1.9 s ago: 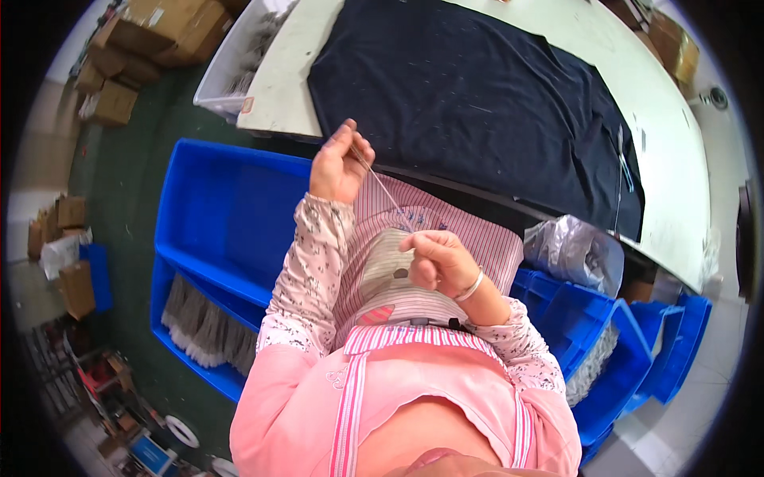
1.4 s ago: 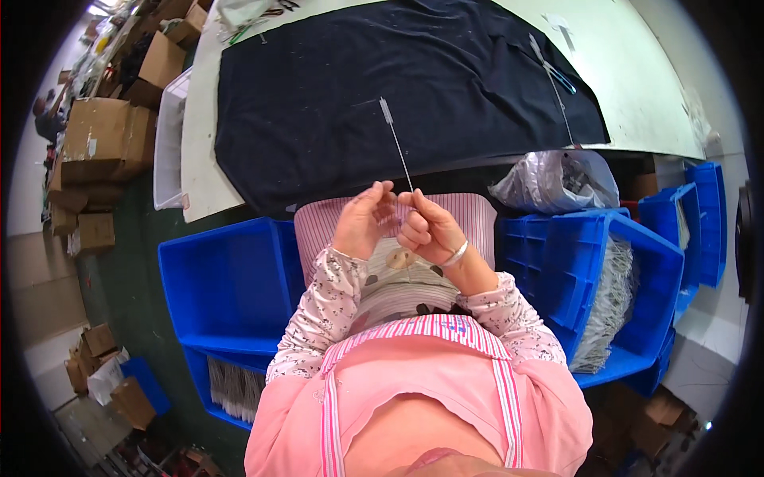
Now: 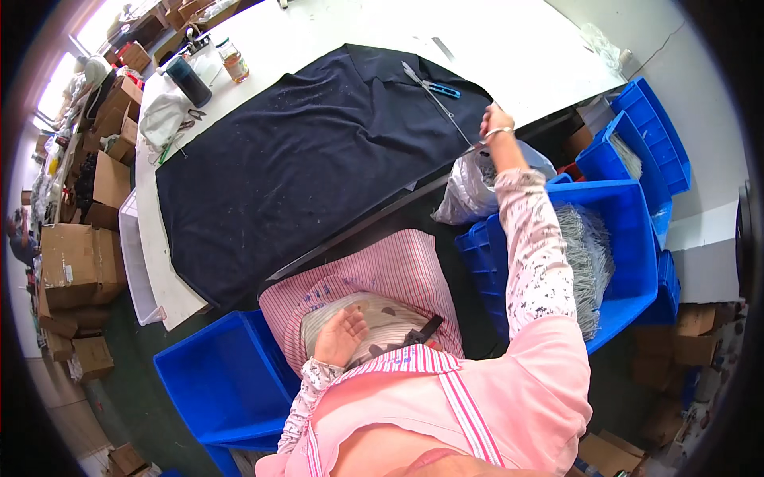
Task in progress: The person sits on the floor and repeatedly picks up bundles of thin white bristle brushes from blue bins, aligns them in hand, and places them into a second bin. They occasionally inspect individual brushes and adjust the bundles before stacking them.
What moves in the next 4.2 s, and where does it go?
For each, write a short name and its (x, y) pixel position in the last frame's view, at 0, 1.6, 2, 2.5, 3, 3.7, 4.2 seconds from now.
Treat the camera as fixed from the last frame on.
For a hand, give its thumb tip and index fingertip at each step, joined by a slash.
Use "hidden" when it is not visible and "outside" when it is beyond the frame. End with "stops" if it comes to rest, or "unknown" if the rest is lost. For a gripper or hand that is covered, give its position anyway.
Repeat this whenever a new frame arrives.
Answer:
long wire brush with white bristles: (441, 105) (380, 122) (467, 156) (475, 179) (490, 181) (296, 240) (318, 252)
left hand: (341, 311)/(354, 309) (344, 306)/(354, 304) (340, 308)/(350, 305) (338, 307)/(348, 305) (339, 305)/(349, 303) (220, 233)/(233, 214) (210, 263)/(217, 253)
right hand: (490, 103)/(485, 106) (405, 143)/(400, 139) (463, 169)/(456, 164) (472, 185)/(469, 188) (485, 184)/(485, 182) (386, 254)/(368, 251) (431, 97)/(428, 96)

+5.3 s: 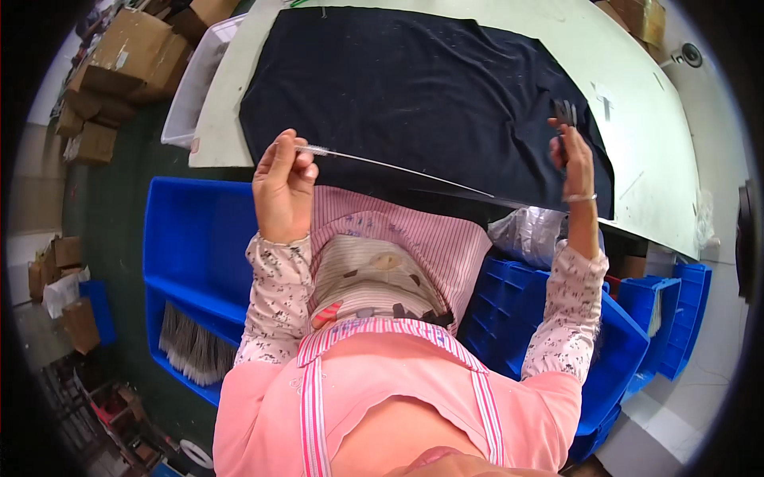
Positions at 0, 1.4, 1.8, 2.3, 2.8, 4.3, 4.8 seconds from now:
long wire brush with white bristles: (392, 167) (374, 196) (377, 203) (381, 206) (382, 191) (352, 169) (295, 193)
blue-handled thread snips: (566, 123) (377, 186) (377, 196) (379, 196) (391, 184) (378, 187) (361, 226)
left hand: (278, 142)/(288, 132) (300, 176)/(299, 153) (301, 187)/(295, 173) (306, 196)/(293, 194) (306, 177)/(305, 157) (355, 177)/(359, 178) (279, 182)/(282, 185)
right hand: (569, 132)/(553, 128) (387, 193)/(380, 183) (381, 202)/(372, 193) (388, 202)/(380, 196) (395, 193)/(392, 176) (364, 189)/(362, 196) (357, 229)/(357, 234)

